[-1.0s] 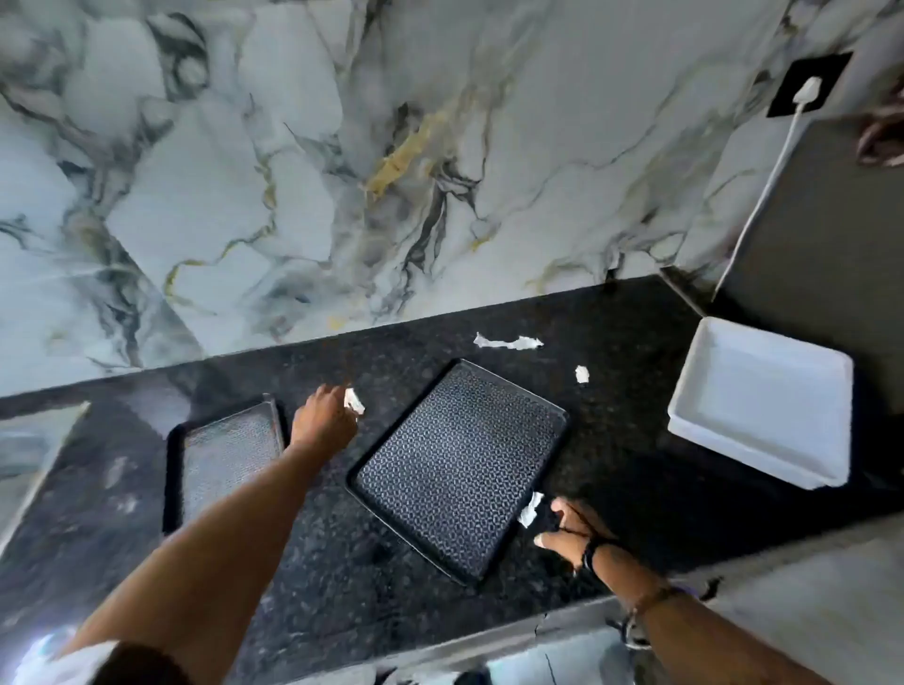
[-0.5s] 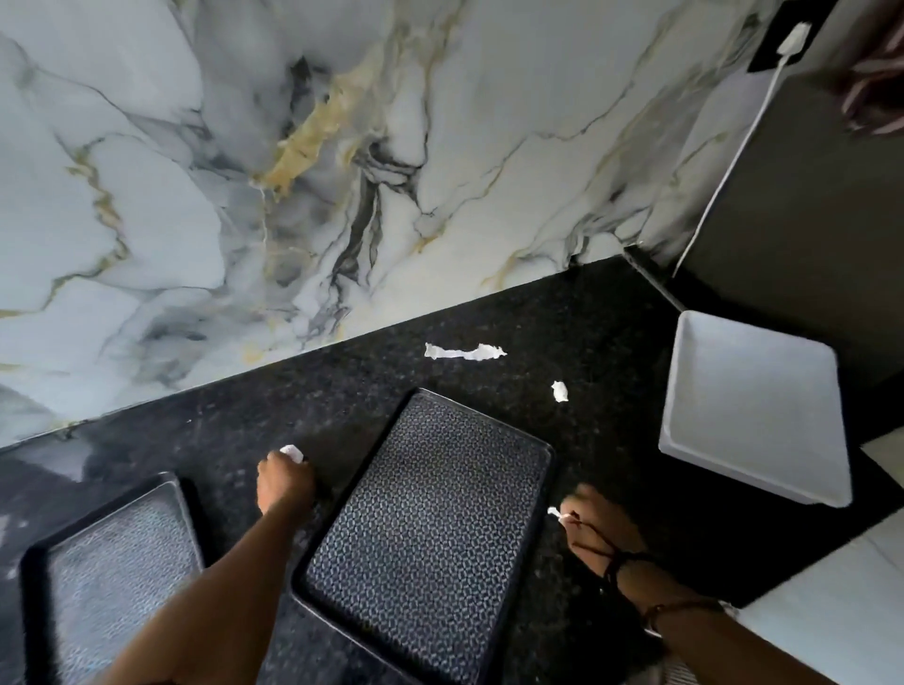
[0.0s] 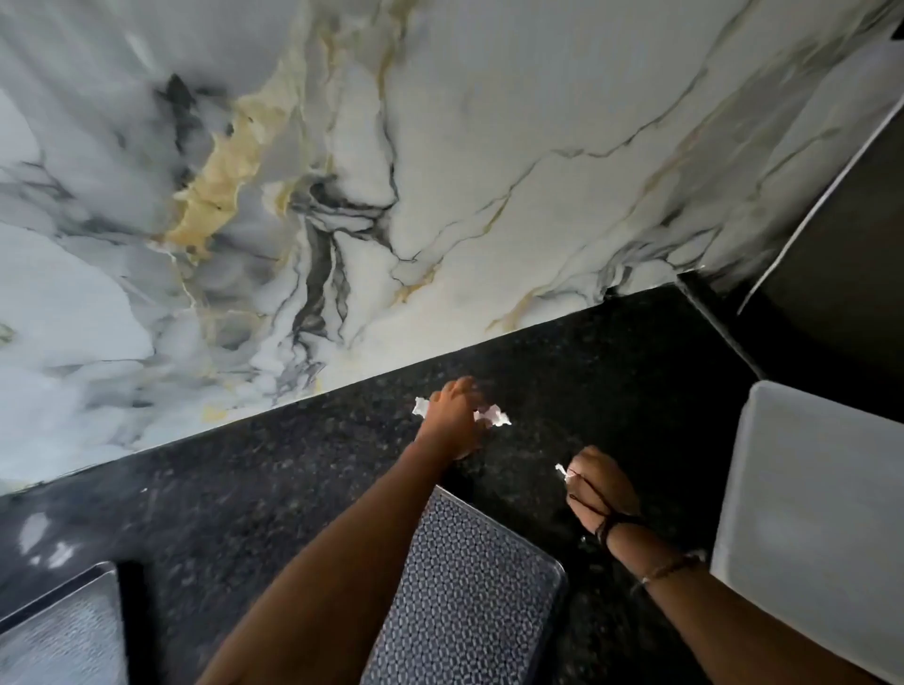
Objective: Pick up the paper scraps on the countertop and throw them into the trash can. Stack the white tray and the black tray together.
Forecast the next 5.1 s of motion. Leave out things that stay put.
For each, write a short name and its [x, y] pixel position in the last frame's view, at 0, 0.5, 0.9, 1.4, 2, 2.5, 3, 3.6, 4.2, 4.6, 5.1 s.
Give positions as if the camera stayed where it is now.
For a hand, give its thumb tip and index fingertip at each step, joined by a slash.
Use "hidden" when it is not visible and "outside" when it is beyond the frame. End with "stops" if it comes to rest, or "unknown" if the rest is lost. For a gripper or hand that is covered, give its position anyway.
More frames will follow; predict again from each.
crumpled white paper scrap: [562, 472] [602, 517] hidden hidden hidden hidden hidden hidden hidden hidden hidden
long white paper strip: [466, 414] [582, 464] hidden hidden hidden hidden hidden hidden hidden hidden hidden
large black patterned tray: [466, 600] [466, 600] [466, 600] [466, 600] [466, 600] [434, 659] outside stops
white plastic tray: [826, 523] [826, 523] [826, 523] [826, 523] [826, 523] [826, 523] [863, 548] outside outside stops
small black patterned tray: [59, 643] [59, 643] [59, 643] [59, 643] [59, 643] [59, 643] [59, 643] [59, 643] [63, 673] [240, 592] outside
left hand: [487, 423]/[487, 407] [593, 484]/[580, 457] outside outside outside outside outside outside outside outside outside
right hand: [578, 487]/[575, 492] [605, 526]/[604, 527] outside outside outside outside/[583, 680] [747, 644]/[805, 649] outside outside/[597, 670] [471, 684]/[495, 634] outside

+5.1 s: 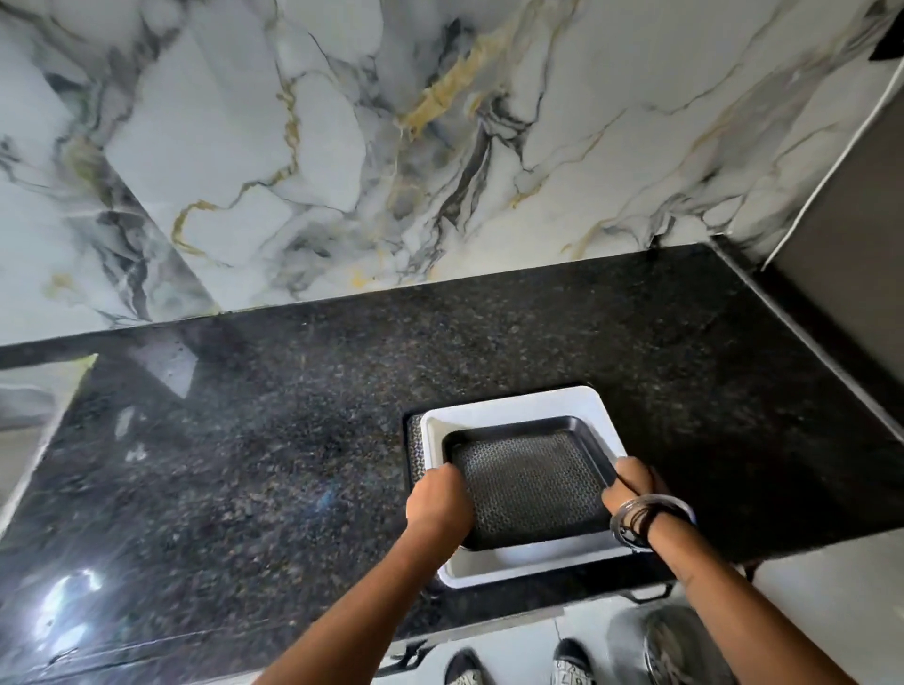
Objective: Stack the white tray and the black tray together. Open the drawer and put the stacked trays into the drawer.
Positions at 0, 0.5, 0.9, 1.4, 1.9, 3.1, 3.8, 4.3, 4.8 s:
large black patterned tray: [412, 449] [412, 449] [412, 449] [412, 449] [412, 449] outside outside outside outside
white plastic tray: [525, 484] [525, 484] [525, 484] [525, 484] [525, 484] outside outside outside outside
small black patterned tray: [528, 482] [529, 487] [529, 487] [529, 487] [529, 487] outside outside outside outside
wire basket drawer: hidden outside [391, 676] outside outside outside outside outside outside
left hand: [449, 495]/[448, 491] [413, 575]/[369, 518] [380, 614]/[339, 545] [381, 618]/[341, 547] [373, 605]/[339, 545] outside outside outside outside
right hand: [609, 493]/[610, 494] [543, 637]/[538, 630] outside/[391, 678] outside outside outside outside unknown

